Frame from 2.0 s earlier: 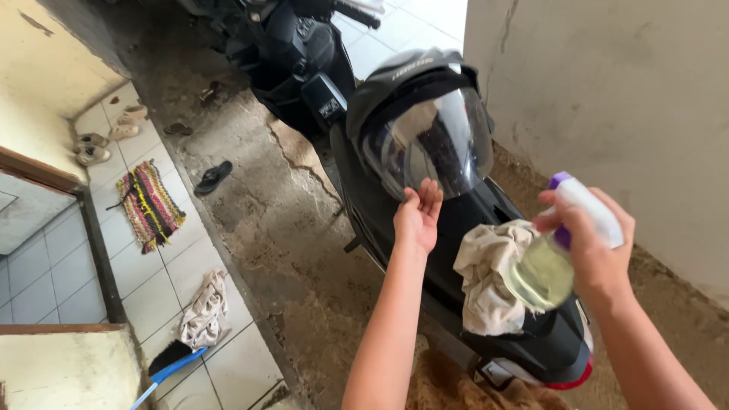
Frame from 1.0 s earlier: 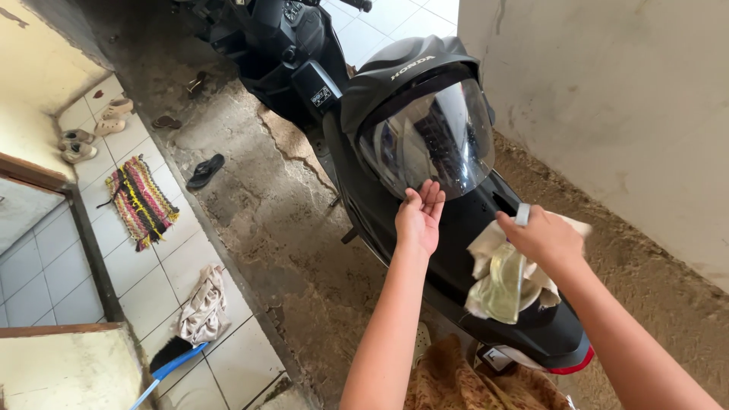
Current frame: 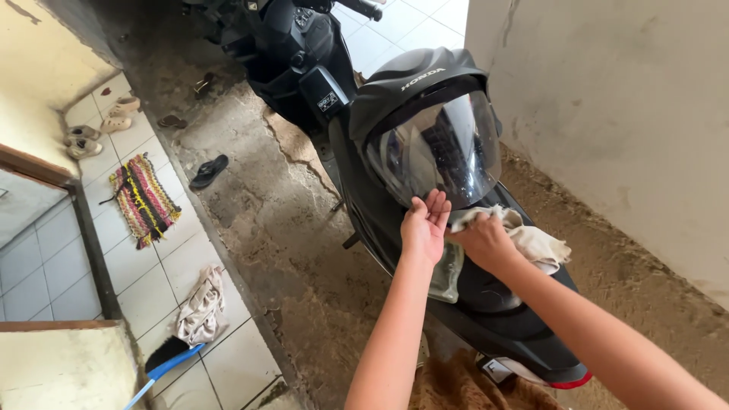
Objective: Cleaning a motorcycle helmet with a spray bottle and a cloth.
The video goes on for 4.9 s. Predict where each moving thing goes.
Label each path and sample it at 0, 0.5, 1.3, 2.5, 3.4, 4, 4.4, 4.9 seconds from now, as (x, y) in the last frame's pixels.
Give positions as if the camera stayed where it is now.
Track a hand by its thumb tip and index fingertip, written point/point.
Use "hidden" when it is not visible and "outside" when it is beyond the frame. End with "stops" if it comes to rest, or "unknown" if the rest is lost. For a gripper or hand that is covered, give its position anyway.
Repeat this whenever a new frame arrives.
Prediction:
black helmet with visor: (425, 128) (426, 127) (427, 130) (428, 129) (429, 126) (462, 111) (439, 132) (492, 110)
beige cleaning cloth: (515, 237) (530, 241) (523, 136) (476, 78) (427, 88) (419, 121) (524, 116) (441, 132)
left hand: (415, 198)/(432, 192) (417, 200)/(432, 196) (415, 204)/(425, 201) (405, 195)/(413, 198) (394, 190)/(411, 190) (413, 179)/(421, 171) (408, 195)/(419, 195) (447, 181)/(454, 179)
right hand: (468, 238)/(450, 233) (497, 270)/(473, 203) (519, 163)/(537, 112) (481, 142)/(494, 112) (471, 117)/(469, 88) (444, 192)/(446, 162) (511, 165)/(527, 141) (451, 163)/(442, 134)

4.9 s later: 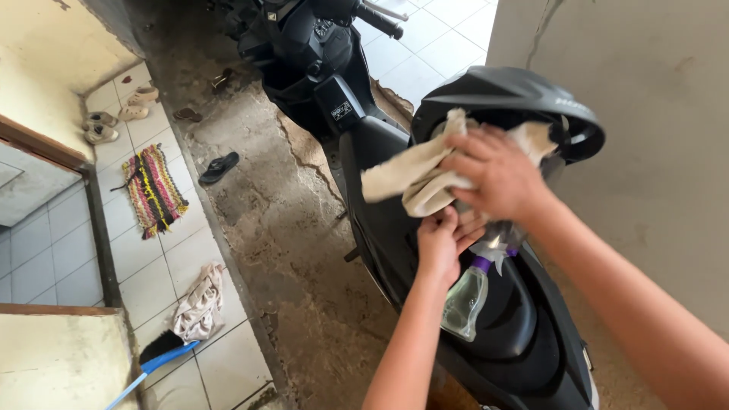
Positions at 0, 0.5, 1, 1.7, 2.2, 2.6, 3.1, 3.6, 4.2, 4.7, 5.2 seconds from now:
black helmet with visor: (501, 139) (498, 140) (463, 145) (457, 144) (457, 120) (468, 121) (475, 125) (517, 172) (625, 181) (594, 157) (501, 130)
beige cleaning cloth: (439, 167) (422, 173) (426, 144) (444, 129) (450, 139) (447, 136) (465, 125) (574, 177) (719, 189) (603, 96) (497, 110)
left hand: (448, 206)/(456, 204) (451, 205)/(450, 201) (425, 210)/(430, 215) (421, 207)/(428, 209) (415, 185)/(421, 187) (429, 176)/(436, 168) (443, 174)/(449, 166) (508, 173)/(505, 179) (616, 160)/(610, 164) (571, 143)/(581, 137) (458, 135)/(465, 126)
right hand: (453, 190)/(446, 161) (416, 206)/(421, 186) (444, 155)/(442, 131) (469, 148)/(469, 122) (456, 173)/(467, 146) (451, 163)/(465, 134) (466, 166)/(492, 127) (584, 213)/(598, 190) (722, 236)/outside (643, 127)/(642, 97) (519, 143)/(526, 112)

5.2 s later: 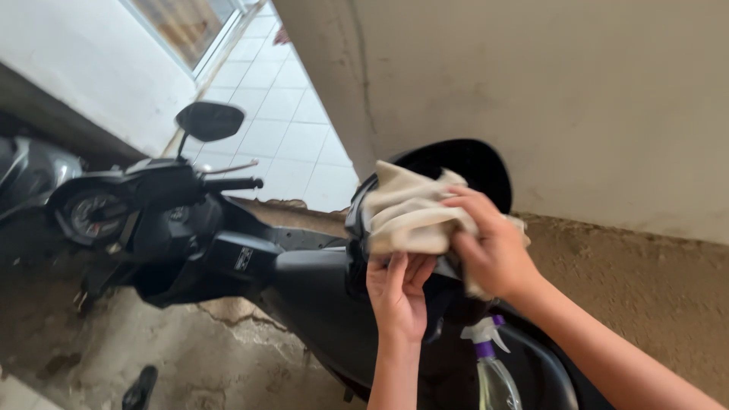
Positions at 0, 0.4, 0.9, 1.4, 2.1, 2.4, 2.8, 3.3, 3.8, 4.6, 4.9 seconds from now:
black helmet with visor: (431, 222) (379, 234) (361, 254) (374, 283) (384, 295) (393, 291) (394, 285) (405, 306) (419, 285) (393, 293) (386, 291)
beige cleaning cloth: (419, 214) (379, 215) (387, 238) (392, 247) (430, 288) (424, 288) (445, 283) (438, 285) (480, 294) (454, 303) (418, 278)
left hand: (398, 250)/(397, 234) (369, 280)/(374, 273) (343, 310)/(354, 306) (364, 278)/(345, 256) (385, 294)/(374, 273) (391, 296)/(379, 275) (398, 301)/(388, 277) (404, 324)/(397, 300) (425, 297)/(421, 275) (380, 312)/(376, 290) (384, 309)/(374, 285)
right hand: (459, 232)/(445, 204) (408, 231)/(408, 200) (420, 282)/(408, 234) (438, 270)/(417, 233) (440, 274)/(407, 267) (419, 274)/(392, 270) (447, 262)/(424, 260) (437, 257)/(409, 253) (497, 272)/(471, 261) (463, 271)/(424, 264) (426, 256)/(397, 250)

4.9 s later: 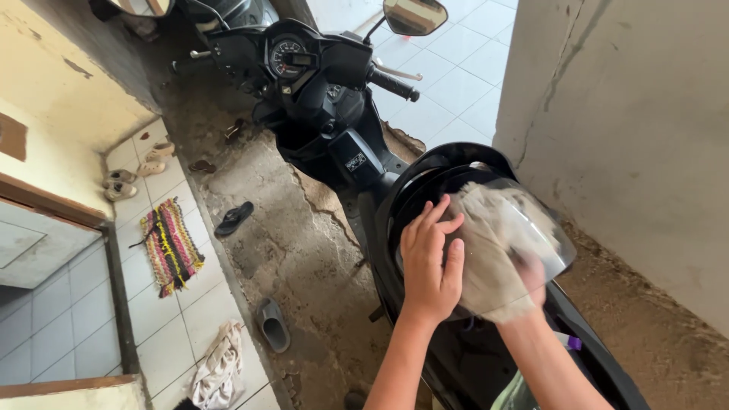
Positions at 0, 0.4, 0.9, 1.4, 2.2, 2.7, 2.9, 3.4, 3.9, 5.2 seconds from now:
black helmet with visor: (469, 228) (475, 231) (496, 222) (477, 208) (492, 223) (509, 236) (520, 256) (596, 236) outside outside
beige cleaning cloth: (496, 251) (470, 229) (515, 242) (516, 262) (483, 152) (525, 172) (546, 191) (691, 170) outside outside
left hand: (459, 240)/(461, 218) (464, 243)/(467, 224) (511, 234)/(492, 207) (472, 207)/(459, 191) (495, 220)/(484, 201) (486, 200)/(484, 196) (491, 181)/(498, 145) (636, 122)/(660, 96) outside outside
right hand: (518, 235)/(491, 215) (473, 235)/(450, 218) (562, 221)/(532, 203) (561, 238)/(534, 215) (497, 179)/(501, 171) (511, 179)/(523, 196) (531, 199)/(538, 212) (691, 164)/(670, 176) outside outside

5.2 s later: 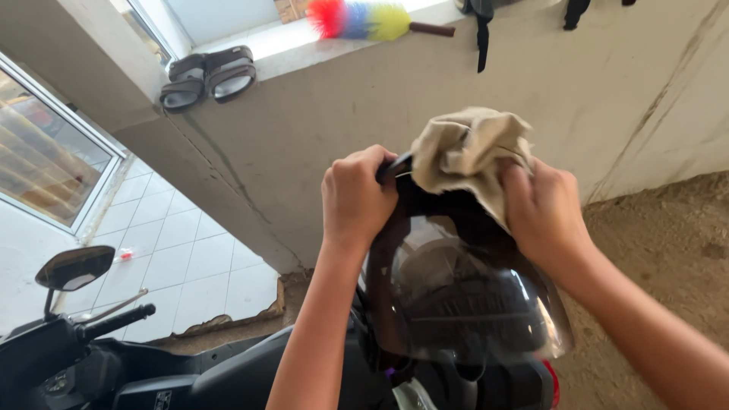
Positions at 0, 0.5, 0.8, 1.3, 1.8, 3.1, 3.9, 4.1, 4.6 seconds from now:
black helmet with visor: (458, 262) (463, 244) (469, 258) (421, 273) (414, 277) (342, 333) (335, 342) (317, 342) (323, 310)
beige cleaning cloth: (469, 157) (562, 155) (479, 189) (429, 213) (441, 203) (374, 225) (400, 259) (402, 269) (392, 249)
left hand: (389, 167)/(391, 158) (405, 159)/(402, 157) (420, 175)/(427, 171) (375, 204)/(379, 197) (366, 211)/(372, 193) (296, 258)/(290, 254) (366, 339)/(338, 335) (354, 337)/(298, 336) (326, 342)/(312, 309)
right hand: (517, 165)/(508, 187) (568, 191)/(565, 197) (472, 188)/(455, 192) (418, 202)/(419, 211) (449, 202)/(438, 199) (372, 251)/(369, 235) (386, 267)/(387, 255) (385, 273)/(387, 263) (388, 270)/(387, 249)

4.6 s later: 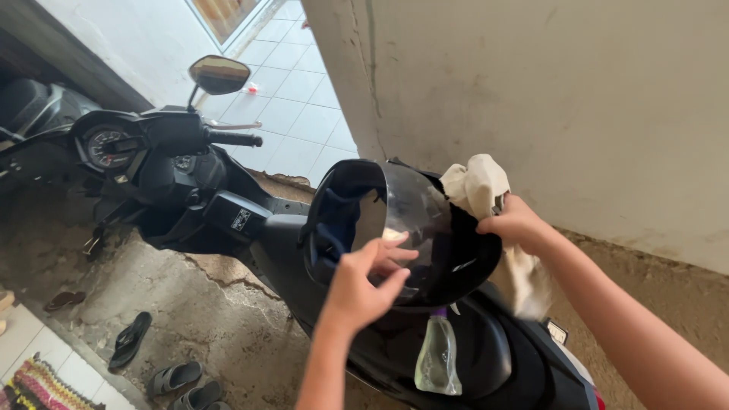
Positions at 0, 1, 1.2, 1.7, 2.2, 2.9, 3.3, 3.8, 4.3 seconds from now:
black helmet with visor: (399, 237) (355, 272) (358, 268) (344, 268) (354, 259) (352, 257) (348, 251) (317, 269) (331, 244)
beige cleaning cloth: (490, 211) (488, 284) (459, 230) (469, 229) (467, 291) (458, 311) (458, 315) (434, 301) (424, 272)
left hand: (400, 268)/(400, 232) (428, 346)/(427, 345) (424, 344)/(422, 346) (405, 346)/(407, 345) (417, 347)/(420, 342) (405, 351)/(405, 344) (399, 352)/(398, 340) (377, 358)/(376, 346) (379, 318)/(379, 317)
right hand: (476, 230)/(483, 208) (459, 276)/(475, 269) (456, 280)/(457, 255) (495, 200)/(500, 205) (433, 345)/(456, 332) (413, 370)/(420, 320) (406, 373)/(403, 332) (385, 380)/(409, 321) (403, 333)/(421, 272)

